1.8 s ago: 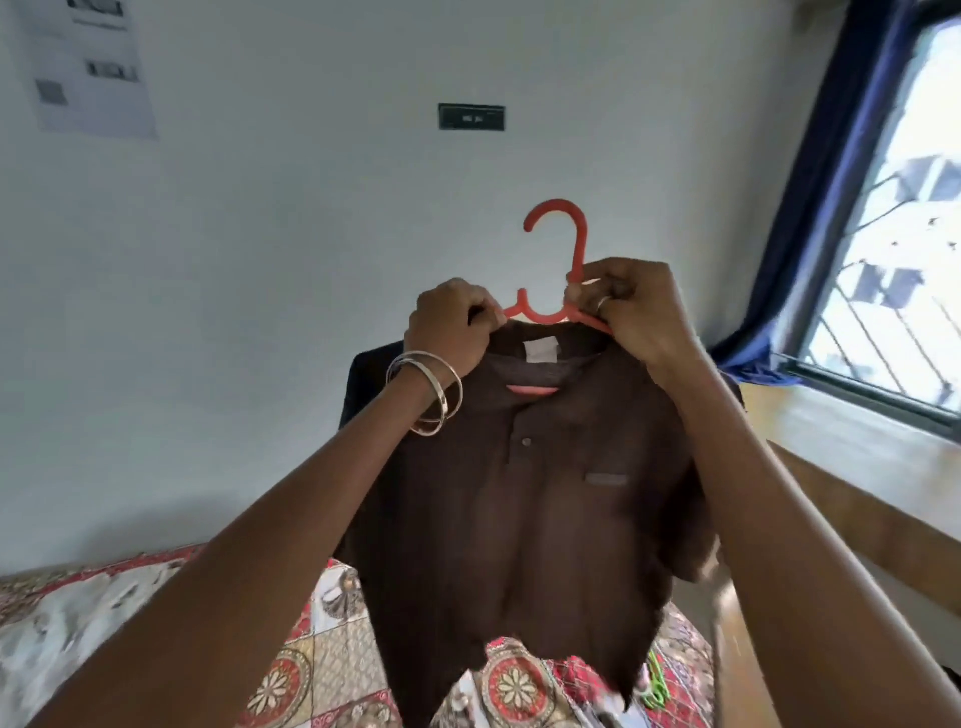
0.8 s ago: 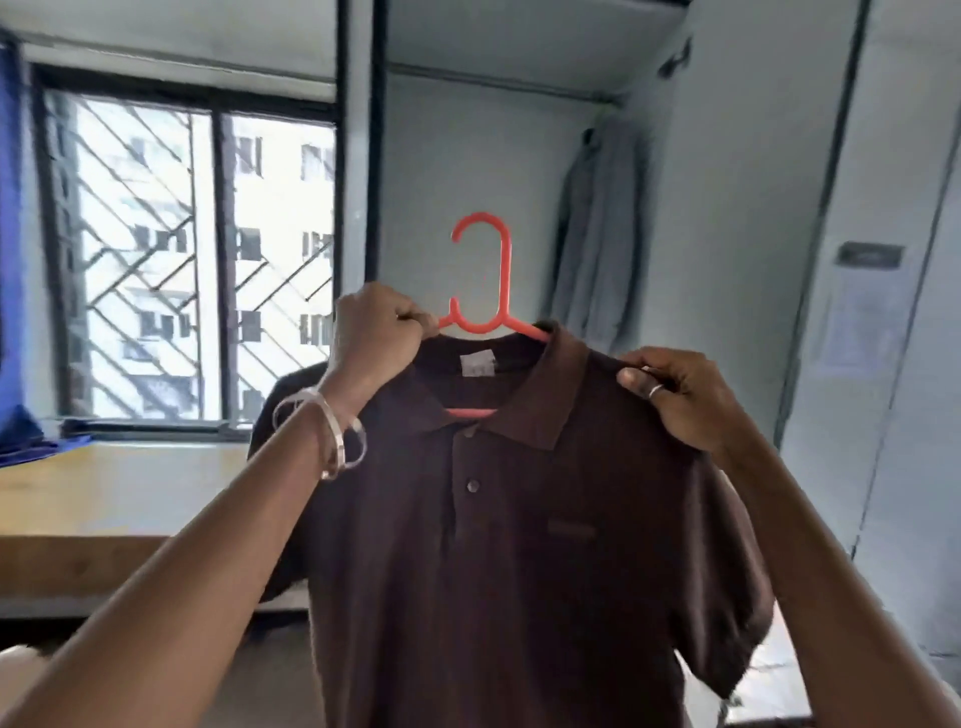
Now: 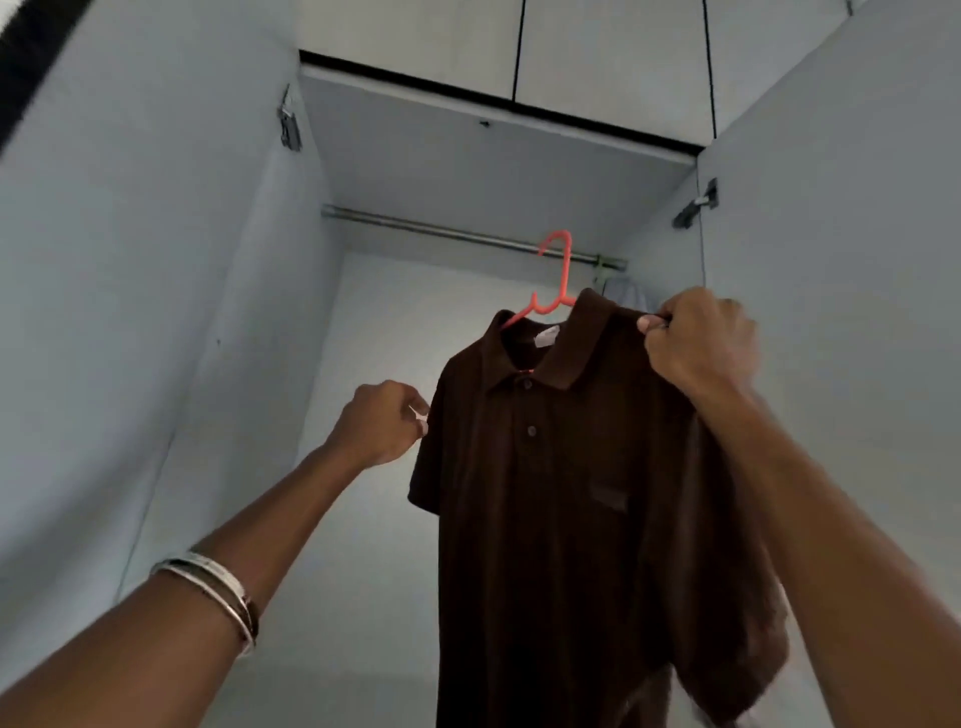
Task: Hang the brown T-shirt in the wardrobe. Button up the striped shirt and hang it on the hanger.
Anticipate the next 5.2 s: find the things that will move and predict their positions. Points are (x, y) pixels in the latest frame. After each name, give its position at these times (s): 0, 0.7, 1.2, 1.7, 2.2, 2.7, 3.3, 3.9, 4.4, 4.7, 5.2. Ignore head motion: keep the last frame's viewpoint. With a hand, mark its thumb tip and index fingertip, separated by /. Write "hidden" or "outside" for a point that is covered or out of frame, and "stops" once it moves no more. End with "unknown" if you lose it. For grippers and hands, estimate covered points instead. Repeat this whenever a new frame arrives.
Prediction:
brown polo T-shirt: (578, 533) (476, 385) (464, 370) (466, 405) (472, 430) (472, 430) hidden hidden hidden hidden hidden
red plastic hanger: (553, 305) (475, 281) (469, 270) (474, 271) (481, 265) hidden hidden hidden hidden hidden hidden
left hand: (424, 425)/(427, 413) (413, 342)/(416, 319) (415, 340)/(421, 322) (422, 379)/(427, 358) (413, 452)/(421, 429) outside unknown
right hand: (644, 314)/(659, 320) (523, 276)/(527, 268) (496, 263)/(502, 255) (481, 316)/(501, 304) (503, 412)/(514, 396) (403, 702)/(413, 669) unknown

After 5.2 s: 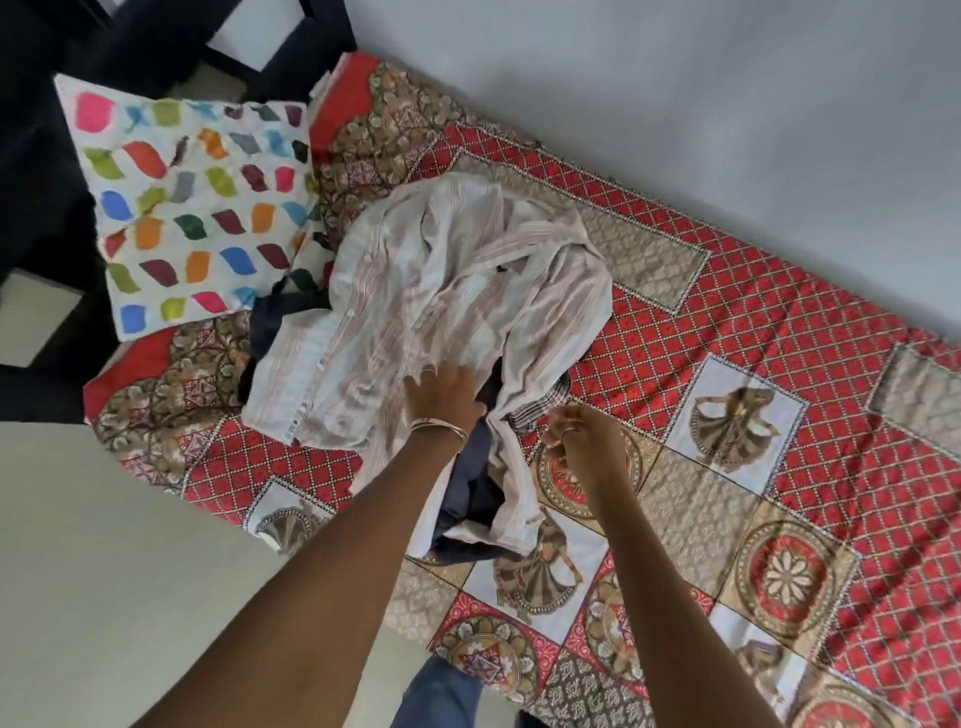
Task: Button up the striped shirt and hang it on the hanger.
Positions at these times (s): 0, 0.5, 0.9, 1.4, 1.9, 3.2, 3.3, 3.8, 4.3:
striped button-up shirt: (435, 330) (425, 331) (458, 379) (499, 437) (774, 704) hidden hidden outside outside
left hand: (482, 397)/(459, 372) (495, 435)/(495, 437) (481, 291)/(440, 294) (571, 377)/(596, 364) unknown
right hand: (560, 422)/(549, 422) (505, 310)/(485, 337) (543, 410)/(545, 357) (749, 465)/(780, 500) unknown

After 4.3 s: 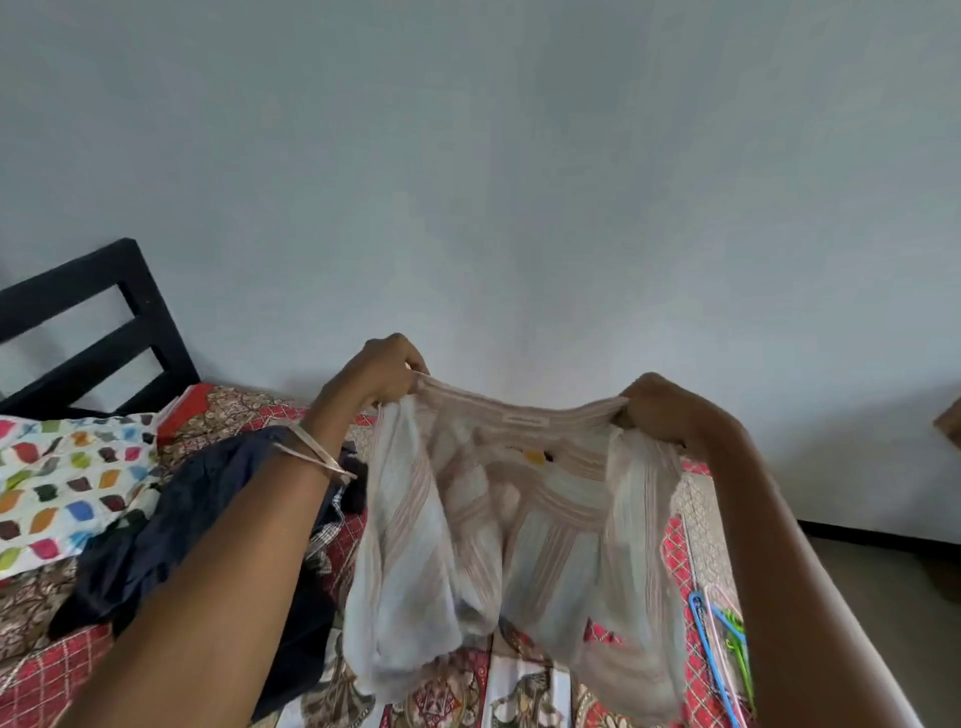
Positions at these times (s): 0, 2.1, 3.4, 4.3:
striped button-up shirt: (518, 533) (513, 548) (500, 577) (499, 568)
left hand: (418, 389)/(428, 388) (444, 616)/(438, 621) (473, 682)/(473, 669) (476, 681)/(473, 685)
right hand: (617, 425)/(625, 426) (590, 682)/(600, 687) outside/(533, 716) (487, 693)/(490, 686)

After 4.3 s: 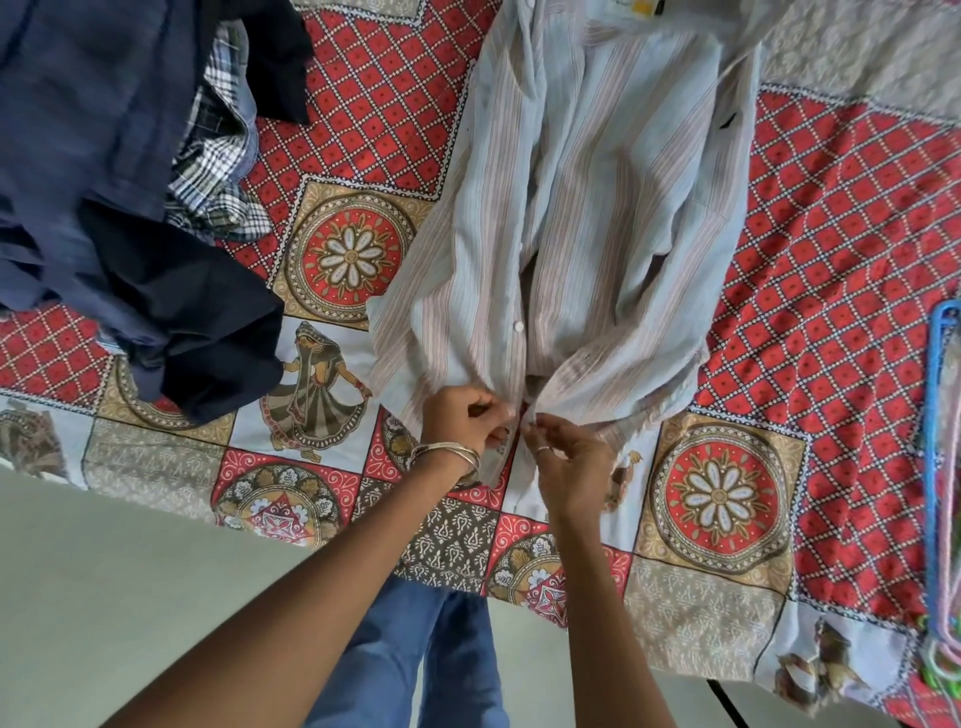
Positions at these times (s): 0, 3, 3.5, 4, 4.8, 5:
striped button-up shirt: (571, 233) (591, 219) (573, 270) (559, 309) (568, 305) (570, 306)
left hand: (508, 408)/(503, 410) (408, 346)/(413, 342) unknown
right hand: (525, 427)/(531, 417) (690, 357)/(703, 360) unknown

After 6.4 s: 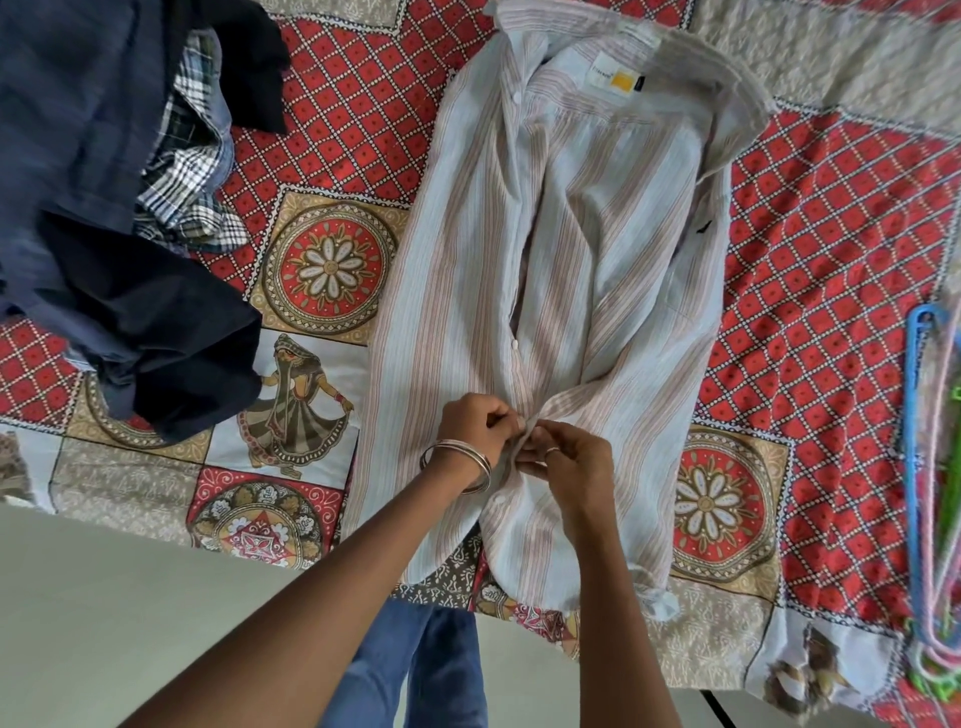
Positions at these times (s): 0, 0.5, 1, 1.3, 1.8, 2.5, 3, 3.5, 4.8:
left hand: (518, 416)/(514, 418) (526, 405)/(522, 409) (518, 413)/(526, 393) (514, 364)/(525, 355) (514, 335)/(513, 337) (556, 346)/(555, 342) (557, 331)/(558, 328) (566, 329)/(567, 326) (541, 318)/(541, 303)
right hand: (540, 436)/(522, 431) (521, 432)/(524, 433) (531, 433)/(527, 440) (575, 375)/(582, 381) (589, 408)/(599, 409) (566, 369)/(573, 349) (588, 367)/(582, 348) (595, 350)/(577, 338) (605, 333)/(596, 330)

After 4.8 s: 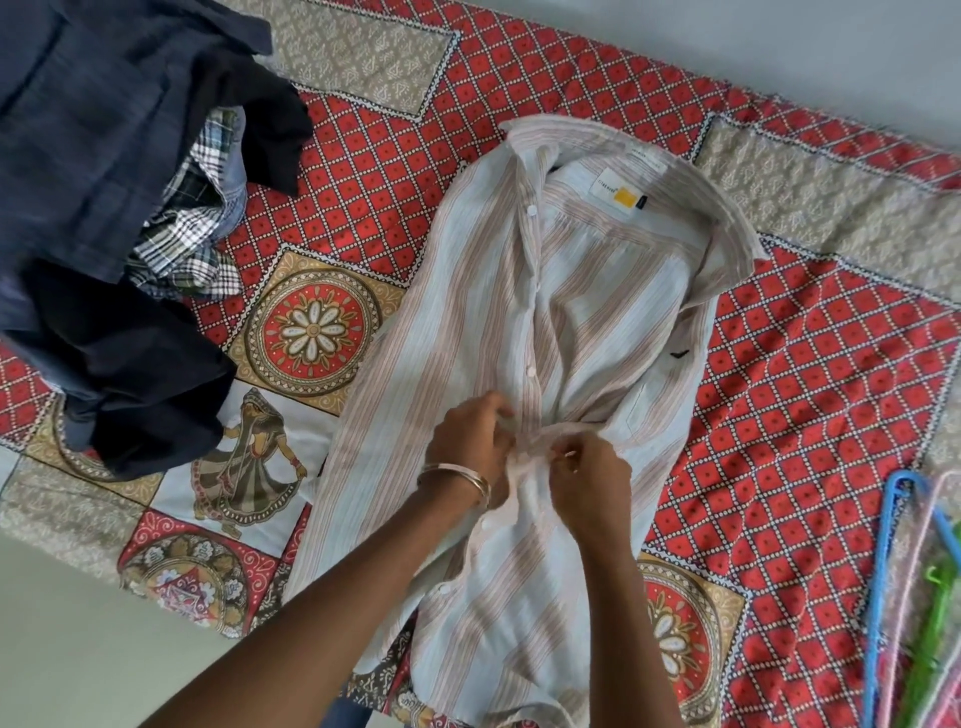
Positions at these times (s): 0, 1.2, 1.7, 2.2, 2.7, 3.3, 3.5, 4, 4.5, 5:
left hand: (504, 423)/(507, 406) (590, 375)/(581, 374) (507, 382)/(537, 368) (525, 357)/(522, 358) (529, 366)/(523, 373) (540, 361)/(531, 373) (540, 362)/(532, 383) (546, 373)/(537, 385) (461, 328)/(459, 318) (454, 350)/(436, 348)
right hand: (565, 451)/(557, 444) (665, 392)/(674, 381) (557, 383)/(563, 384) (554, 390)/(546, 389) (549, 374)/(551, 368) (564, 388)/(556, 372) (551, 383)/(548, 376) (547, 387)/(551, 375) (644, 410)/(642, 389) (585, 448)/(605, 438)

